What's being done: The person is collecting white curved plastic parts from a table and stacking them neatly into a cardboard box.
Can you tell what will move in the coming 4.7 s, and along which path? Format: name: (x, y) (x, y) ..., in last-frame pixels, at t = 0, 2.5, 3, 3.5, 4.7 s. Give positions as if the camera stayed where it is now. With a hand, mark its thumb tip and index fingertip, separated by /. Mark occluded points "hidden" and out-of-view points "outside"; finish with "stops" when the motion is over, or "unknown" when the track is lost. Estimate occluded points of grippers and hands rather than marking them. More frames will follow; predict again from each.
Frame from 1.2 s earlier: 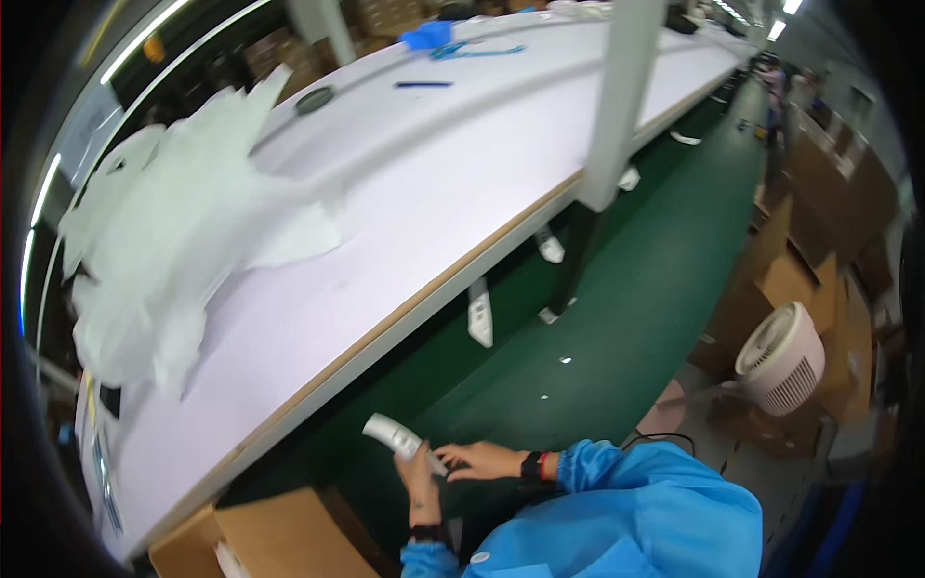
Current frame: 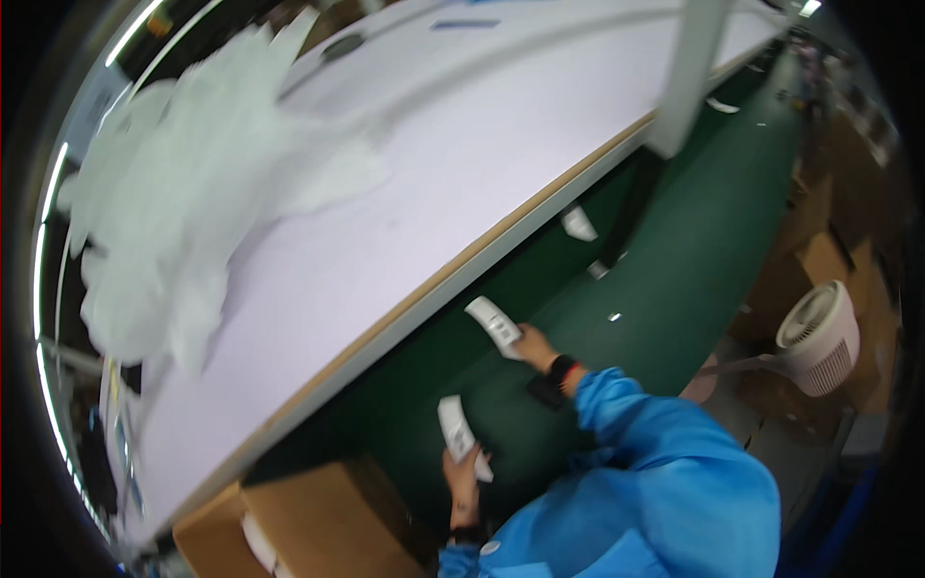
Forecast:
white curved plastic part: (458, 432) (453, 441) (460, 455) (459, 463) outside
white curved plastic part: (496, 327) (473, 462) (459, 440) (448, 456) (442, 486)
left hand: (477, 445)/(464, 441) (458, 457)/(439, 438) (467, 447)/(439, 428) (441, 452)/(440, 433) outside/(374, 523)
right hand: (511, 340)/(513, 327) (473, 433)/(453, 425) (469, 450)/(459, 425) (464, 467)/(444, 434) (446, 503)/(422, 472)

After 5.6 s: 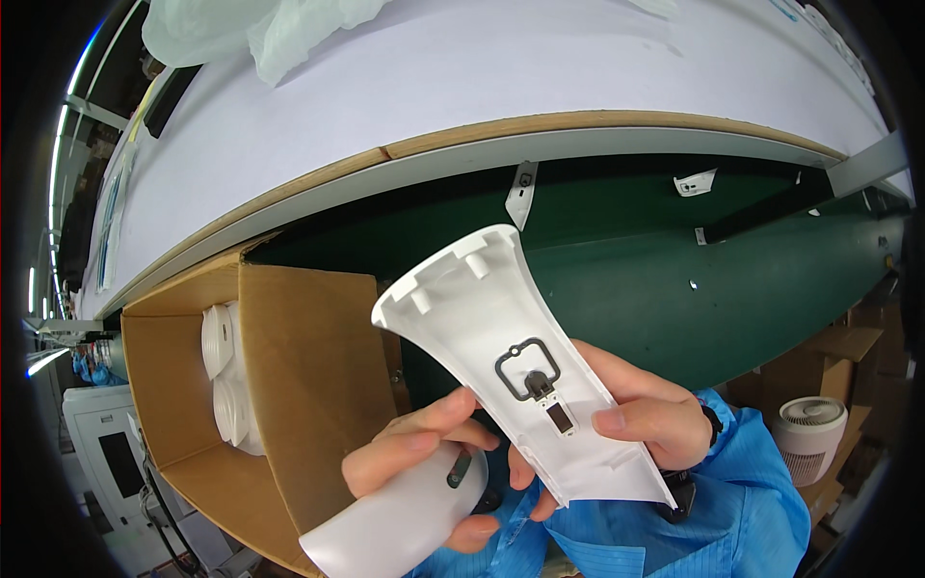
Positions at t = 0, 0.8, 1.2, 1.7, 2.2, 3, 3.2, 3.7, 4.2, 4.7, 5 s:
white curved plastic part: (402, 517) hidden hidden (505, 277) (533, 307) (605, 480) (606, 491) (595, 488) (635, 437) (533, 342) (521, 353)
white curved plastic part: (526, 379) (818, 265) (836, 269) (853, 370) (846, 403) (771, 330) (772, 338) (750, 311) (678, 282) (551, 325) (534, 342)
white curved plastic part: (520, 194) (492, 204) (490, 206) (506, 234) (545, 244) (650, 300) (652, 309) (634, 308) (634, 306) (541, 327) (527, 346)
left hand: (500, 526)/(398, 430) (501, 221)/(479, 206) (497, 231)/(473, 218) (520, 279)/(495, 268) (559, 297)/(536, 272) (625, 430)/(605, 392) (628, 438)/(608, 402) (615, 442)/(595, 410) (639, 424)/(618, 382) (518, 302)/(536, 300) (520, 305)/(527, 301)
right hand: (593, 418)/(503, 355) (869, 274)/(789, 192) (885, 280)/(795, 193) (884, 383)/(821, 275) unknown

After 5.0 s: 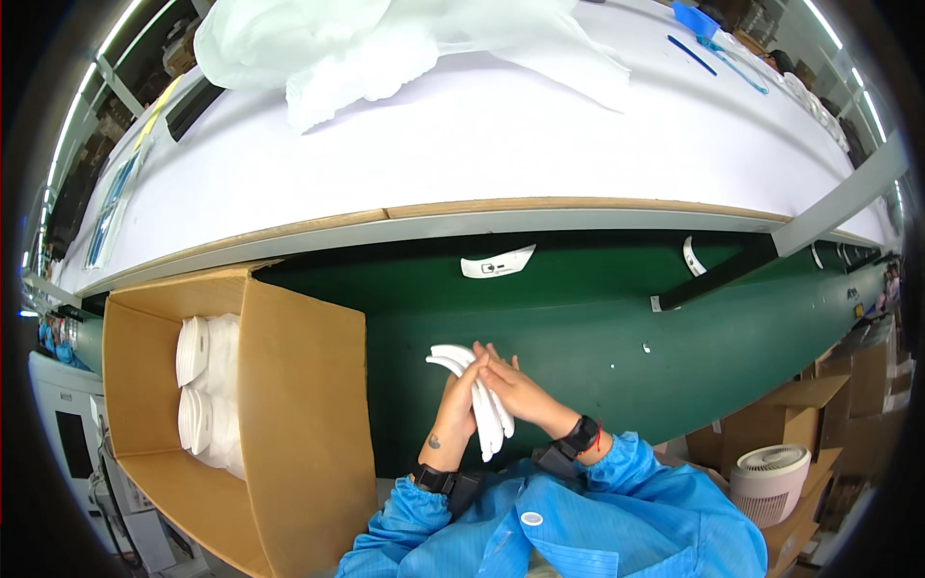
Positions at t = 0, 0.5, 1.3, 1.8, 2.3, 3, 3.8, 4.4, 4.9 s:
white curved plastic part: (478, 399) (453, 414) (443, 405) (438, 452) (448, 455) (464, 398) (471, 396) (436, 419) (428, 445)
white curved plastic part: (491, 390) (462, 410) (458, 382) (451, 424) (456, 419) hidden hidden hidden hidden
white curved plastic part: (484, 393) (458, 412) (451, 393) (444, 437) (451, 437) hidden hidden hidden hidden
white curved plastic part: (497, 263) (473, 275) (524, 330) (509, 382) (508, 397) (482, 368) (508, 365) (469, 390) (448, 427)
white curved plastic part: (692, 257) (692, 257) (692, 257) (692, 257) (692, 257) (692, 257) (567, 284) (495, 338) (480, 369)
left hand: (481, 355)/(487, 354) (461, 389)/(465, 386) (440, 359)/(459, 350) (449, 419)/(458, 384) (464, 415)/(465, 382) (489, 374)/(482, 353) (490, 376)/(482, 364) (464, 399)/(449, 364) (463, 429)/(444, 387)
right hand: (484, 367)/(478, 347) (491, 276)/(492, 260) (526, 343)/(505, 307) (534, 371)/(493, 352) (529, 384)/(494, 356) (499, 397)/(488, 346) (579, 299)/(580, 286) (523, 337)/(489, 319) (520, 370)/(481, 346)

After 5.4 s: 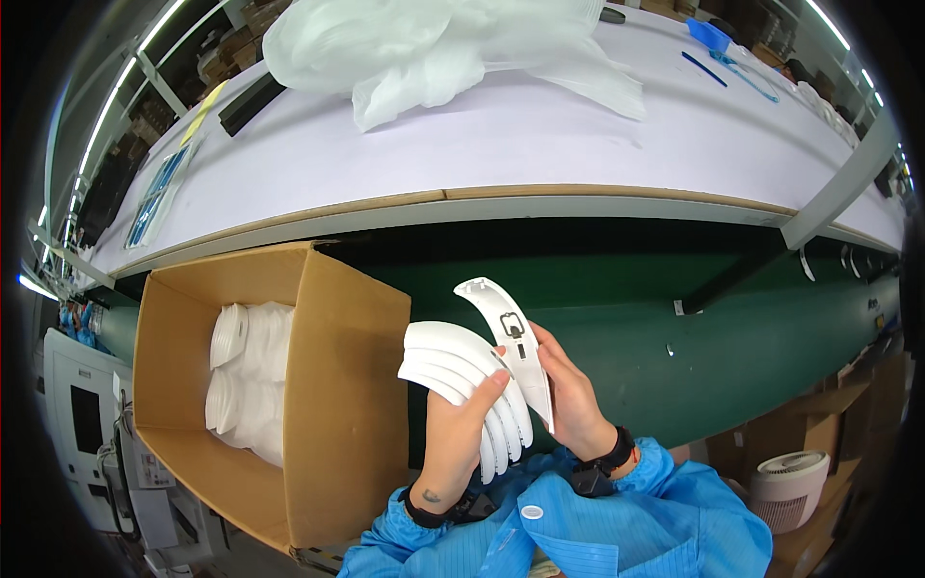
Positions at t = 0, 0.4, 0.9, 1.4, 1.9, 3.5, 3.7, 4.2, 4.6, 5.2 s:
white curved plastic part: (467, 393) (469, 391) (467, 379) (482, 385) (502, 389) (165, 389) (123, 343) (219, 324) (227, 330) (227, 332)
white curved plastic part: (515, 340) (513, 341) (495, 352) (511, 365) (532, 372) (79, 442) (98, 358) hidden hidden hidden
left hand: (502, 374)/(493, 347) (501, 373)/(488, 344) (492, 360)/(478, 335) (507, 375)/(507, 345) (531, 383)/(530, 356) (208, 431)/(161, 367) (133, 345)/(108, 333) (230, 346)/(203, 330) (259, 337)/(233, 322) (265, 323)/(233, 311)
right hand: (544, 344)/(516, 324) (541, 346)/(516, 323) (522, 370)/(511, 329) (531, 390)/(524, 326) (547, 385)/(525, 353) (471, 375)/(434, 338) (491, 338)/(474, 330) (582, 354)/(579, 353) (580, 362)/(579, 354) (564, 371)/(565, 362)

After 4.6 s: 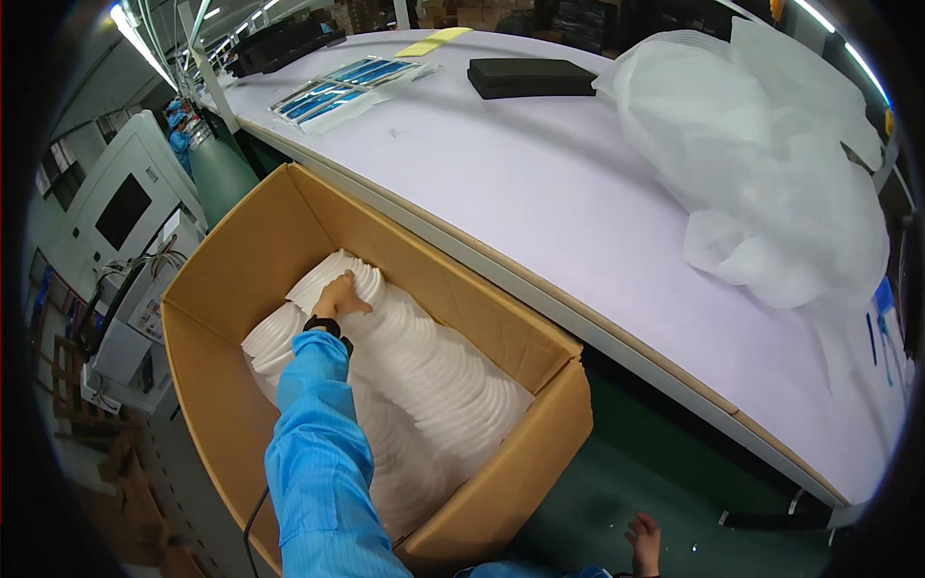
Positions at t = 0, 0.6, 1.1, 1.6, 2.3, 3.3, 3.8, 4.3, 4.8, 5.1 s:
white curved plastic part: hidden hidden hidden hidden (791, 502) (791, 502) (791, 502) (791, 502) (754, 494) (745, 482)
left hand: (369, 313)/(349, 274) (384, 303)/(357, 266) (385, 303)/(360, 272) (381, 291)/(356, 268) (366, 271)/(342, 256) (589, 419)/(616, 371) (629, 504)/(647, 476) (661, 529)/(688, 505) (730, 485)/(735, 478) (724, 459)/(724, 457)
right hand: (636, 524)/(637, 516) (619, 524)/(622, 515) (614, 525)/(618, 515) (608, 523)/(609, 516) (638, 531)/(642, 523) outside/(643, 574) outside outside outside outside

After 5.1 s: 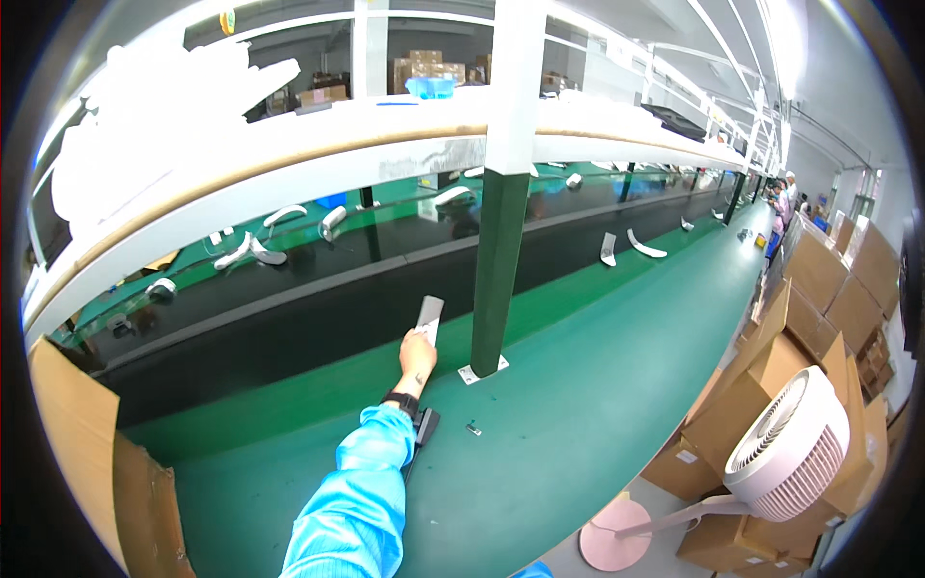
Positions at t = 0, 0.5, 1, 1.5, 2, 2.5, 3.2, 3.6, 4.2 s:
white curved plastic part: (428, 321) (333, 435) (227, 503) (228, 469) (231, 466) (245, 464) (242, 430) (221, 462) (240, 461)
left hand: (421, 341)/(425, 341) (368, 415)/(356, 391) (250, 415)/(256, 383) (218, 400)/(281, 406) (206, 409)/(273, 409) (194, 403)/(260, 411) (266, 416)/(254, 374) (172, 409)/(190, 368) (196, 409)/(213, 365)
right hand: outside (475, 507)/(466, 452) (346, 481)/(322, 438) (324, 516)/(313, 483) (332, 516)/(314, 481) (320, 517)/(304, 473) (315, 505)/(296, 441) (429, 536)/(401, 493) (546, 513)/(510, 493)

